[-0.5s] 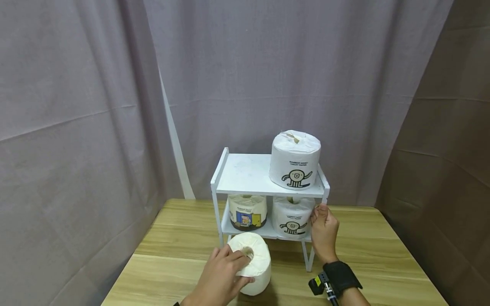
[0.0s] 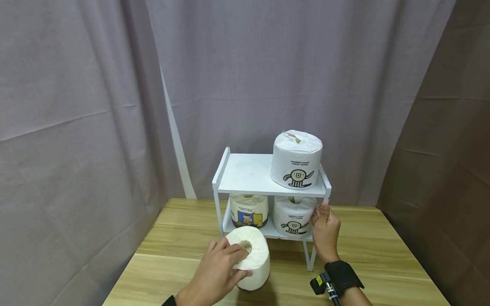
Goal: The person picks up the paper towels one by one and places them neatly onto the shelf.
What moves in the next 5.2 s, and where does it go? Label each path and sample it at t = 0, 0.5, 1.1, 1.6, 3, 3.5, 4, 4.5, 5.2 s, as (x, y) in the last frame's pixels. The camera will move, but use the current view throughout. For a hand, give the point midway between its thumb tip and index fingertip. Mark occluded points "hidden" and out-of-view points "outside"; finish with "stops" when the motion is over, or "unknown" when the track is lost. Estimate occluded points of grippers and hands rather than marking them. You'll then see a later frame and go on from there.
cream paper roll with brown bottom band: (248, 258) (248, 254) (251, 249) (248, 242) (244, 215) (244, 205) (245, 194) (243, 177) (242, 164)
left hand: (259, 263) (259, 258) (259, 257) (257, 246) (250, 217) (251, 206) (252, 194) (249, 174) (250, 157)

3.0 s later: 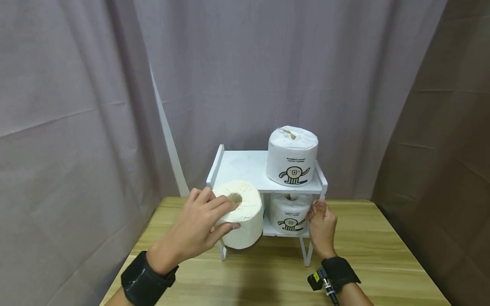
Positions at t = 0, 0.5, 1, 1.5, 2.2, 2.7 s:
cream paper roll with brown bottom band: (240, 215) (240, 205) (240, 194) (238, 176) (237, 163) (238, 159)
left hand: (247, 217) (247, 206) (248, 194) (244, 174) (245, 155) (247, 150)

